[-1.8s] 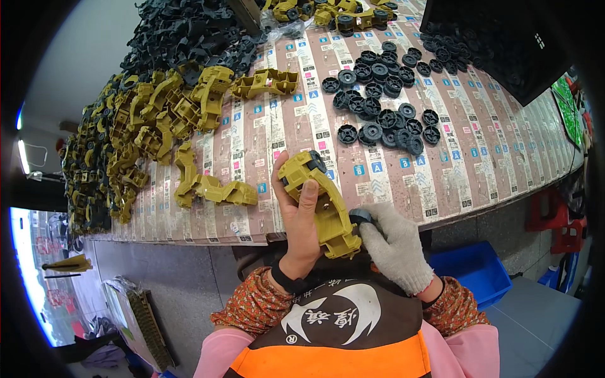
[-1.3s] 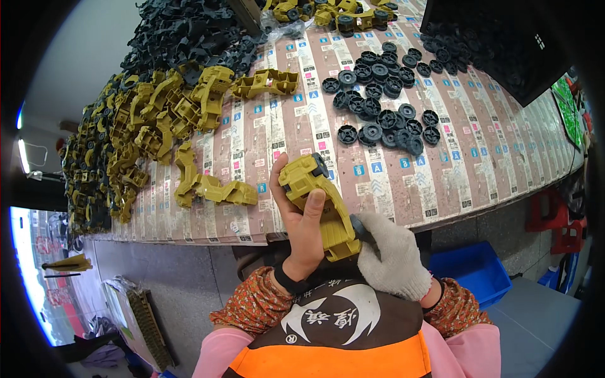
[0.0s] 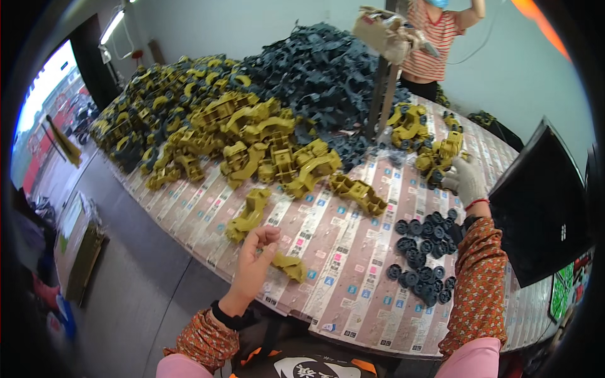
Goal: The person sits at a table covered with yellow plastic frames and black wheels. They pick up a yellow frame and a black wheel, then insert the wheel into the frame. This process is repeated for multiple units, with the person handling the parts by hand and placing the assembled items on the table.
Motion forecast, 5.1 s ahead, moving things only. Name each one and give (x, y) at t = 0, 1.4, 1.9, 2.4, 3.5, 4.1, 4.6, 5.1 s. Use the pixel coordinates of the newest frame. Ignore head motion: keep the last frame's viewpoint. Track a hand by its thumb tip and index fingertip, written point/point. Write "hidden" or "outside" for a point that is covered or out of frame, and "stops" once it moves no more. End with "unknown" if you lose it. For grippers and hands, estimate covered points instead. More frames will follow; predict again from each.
yellow plastic toy frame: (446, 163) (454, 187) stops
yellow plastic toy frame: (286, 265) (367, 311) (365, 308) (343, 321) (365, 339) (379, 341) (357, 316) (355, 311)
black plastic wheel: hidden (434, 301) (379, 307) (383, 311) (379, 339) (377, 315) (375, 292) (370, 285)
black plastic wheel: hidden hidden (449, 298) (449, 298) (449, 298) (449, 298) (446, 297) (378, 333)
left hand: (276, 248)/(278, 233) (343, 327)/(365, 332) (352, 292)/(350, 274) (354, 296)/(362, 291) (368, 349)/(372, 308) (384, 344)/(390, 306) (354, 293)/(364, 293) (360, 294)/(362, 288)
right hand: (454, 159)/(454, 158) (433, 306)/(441, 297) (375, 316)/(384, 298) (381, 320)/(388, 298) (376, 345)/(388, 320) (408, 331)/(406, 321) (446, 297)/(453, 296) (374, 338)/(378, 324)

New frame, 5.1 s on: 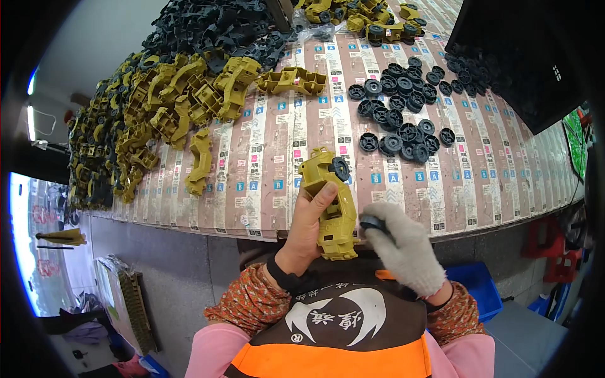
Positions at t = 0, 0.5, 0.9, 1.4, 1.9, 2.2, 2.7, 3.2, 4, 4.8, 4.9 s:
yellow plastic toy frame: (331, 205) (333, 201) (350, 181) (369, 181) (350, 208) (348, 193) (322, 218) (334, 223) (352, 223) (336, 217) (334, 214)
black plastic wheel: (446, 136) (446, 136) (446, 136) (446, 136) (446, 136) (446, 136) (446, 136) (424, 167) (374, 210) (346, 174) (343, 172)
left hand: (329, 183)/(335, 176) (345, 191)/(329, 172) (370, 197)/(336, 150) (393, 217)/(375, 164) (335, 189)/(360, 167) (341, 182)/(334, 158) (322, 190)/(316, 163) (341, 198)/(332, 165) (368, 231)/(348, 183) (340, 192)/(324, 161) (336, 187)/(319, 159)
right hand: (376, 231)/(371, 211) (371, 243)/(366, 215) (368, 245)/(367, 211) (400, 201)/(399, 163) (385, 209)/(377, 181) (376, 234)/(373, 211) (458, 140)/(461, 130) (423, 175)/(423, 164) (379, 217)/(375, 195) (426, 160)/(431, 152) (426, 166)/(429, 158)

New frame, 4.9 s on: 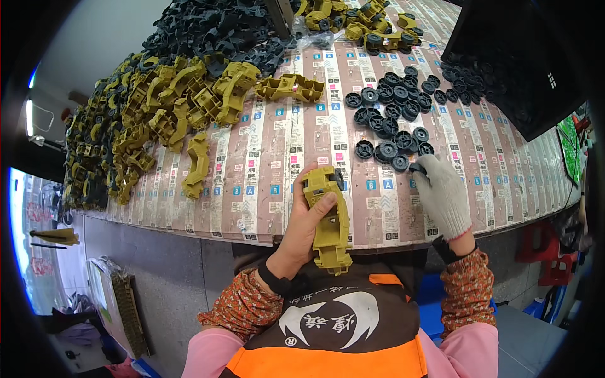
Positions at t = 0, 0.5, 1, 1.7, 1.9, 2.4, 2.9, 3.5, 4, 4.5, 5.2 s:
yellow plastic toy frame: (329, 220) (320, 210) (321, 209) (323, 210) (324, 211) (320, 210) (316, 209) (318, 218) (323, 209) (349, 105) (366, 27)
black plastic wheel: (338, 179) (322, 165) (323, 167) (324, 170) (330, 173) (323, 172) (316, 170) (321, 180) (330, 170) hidden hidden
black plastic wheel: (418, 168) (360, 226) (354, 229) (353, 233) (354, 233) (352, 225) (351, 227) (352, 233) hidden hidden hidden
left hand: (331, 194)/(315, 165) (318, 182)/(297, 155) (328, 191)/(292, 157) (332, 196)/(291, 159) (337, 204)/(289, 161) (333, 200)/(290, 161) (324, 197)/(282, 161) (339, 223)/(279, 176) (352, 228)/(293, 186) (314, 138)/(289, 103) (293, 108)/(298, 77)
right hand: (420, 174)/(423, 166) (364, 236)/(361, 221) (362, 238)/(356, 219) (363, 242)/(356, 219) (364, 245)/(356, 222) (358, 238)/(352, 223) (355, 236)/(357, 230) (362, 248)/(355, 219) (355, 244)/(344, 204) (354, 141)/(357, 125) (368, 46)/(370, 42)

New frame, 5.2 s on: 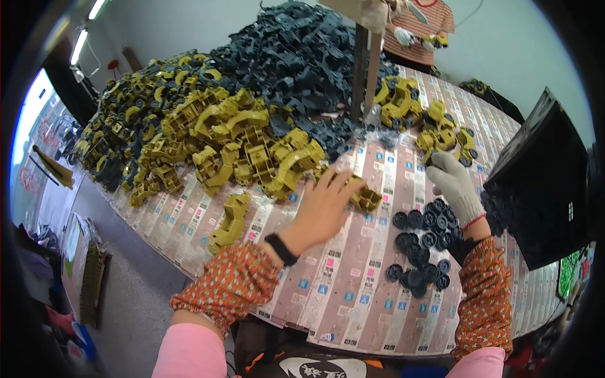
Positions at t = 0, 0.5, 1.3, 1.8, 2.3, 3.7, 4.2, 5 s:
yellow plastic toy frame: (354, 189) (358, 208) (325, 322) (333, 329) (340, 335) (320, 309) (321, 309) (344, 319)
black plastic wheel: hidden hidden (363, 288) (360, 306) hidden (330, 275) (333, 275) hidden
left hand: (345, 207)/(362, 180) (361, 224)/(357, 188) (330, 298)/(338, 284) (345, 320)/(340, 290) (351, 338)/(350, 302) (324, 292)/(323, 280) (332, 300)/(316, 263) (359, 323)/(347, 274)
right hand: (433, 169)/(434, 161) (407, 218)/(409, 211) (365, 295)/(366, 277) (362, 318)/(365, 299) (363, 332)/(367, 318) (347, 333)/(349, 319) (349, 335)/(351, 320) (367, 337)/(362, 328)

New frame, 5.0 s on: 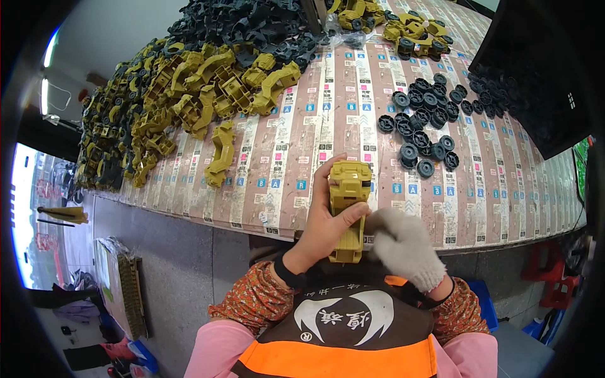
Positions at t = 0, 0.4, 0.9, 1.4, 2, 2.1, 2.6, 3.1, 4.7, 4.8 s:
yellow plastic toy frame: (349, 210) (360, 234) (353, 197) (337, 215) (356, 225) (356, 221) (329, 221) (345, 232) (337, 217) (335, 216)
black plastic wheel: (425, 168) (425, 168) (425, 168) (426, 164) (399, 185) (394, 188) (369, 207) (375, 199) (353, 188) (351, 186)
left hand: (366, 210)/(339, 161) (355, 212)/(361, 181) (341, 185)/(335, 160) (340, 195)/(339, 177) (363, 203)/(356, 182) (358, 198)/(356, 182) (327, 198)/(339, 192) (356, 219)/(345, 190) (348, 201)/(336, 176) (346, 201)/(335, 176)
right hand: (382, 231)/(374, 220) (394, 230)/(397, 195) (405, 217)/(410, 205) (425, 174)/(427, 168) (382, 211)/(374, 199) (385, 210)/(380, 197) (372, 213)/(378, 203) (377, 208)/(378, 194) (424, 157)/(417, 148) (424, 158)/(416, 149)

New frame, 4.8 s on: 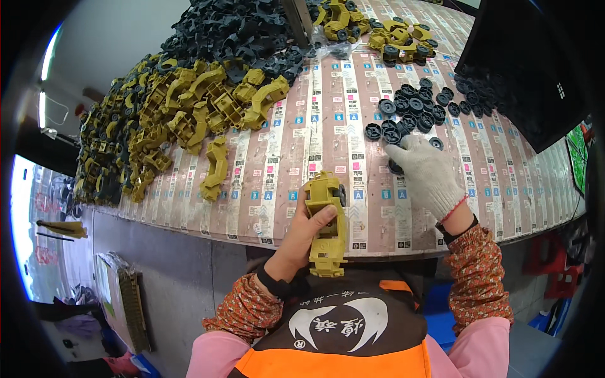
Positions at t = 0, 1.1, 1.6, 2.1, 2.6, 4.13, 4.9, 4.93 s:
yellow plastic toy frame: (326, 225) (318, 211) (327, 207) (398, 76) (381, 34) hidden hidden hidden
yellow plastic toy frame: (265, 98) (265, 98) (265, 98) (265, 98) (265, 98) (317, 211) (331, 230) (334, 230)
black plastic wheel: (340, 195) (320, 177) hidden hidden hidden hidden hidden hidden
black plastic wheel: (397, 159) (353, 235) hidden hidden hidden hidden hidden hidden
black plastic wheel: hidden hidden hidden hidden hidden (434, 140) (394, 177) (383, 185)
left hand: (335, 209)/(325, 186) (322, 195)/(298, 171) (349, 207)/(295, 173) (298, 172)/(286, 147) (238, 146)/(233, 133) (304, 191)/(326, 179) (334, 212)/(337, 193) (339, 215)/(337, 192)
right hand: (411, 163)/(403, 154) (360, 246)/(354, 220) (349, 258)/(356, 214) (404, 95)/(400, 102) (389, 42)/(388, 39) (437, 148)/(435, 141) (409, 174)/(402, 155) (396, 186)/(388, 164)

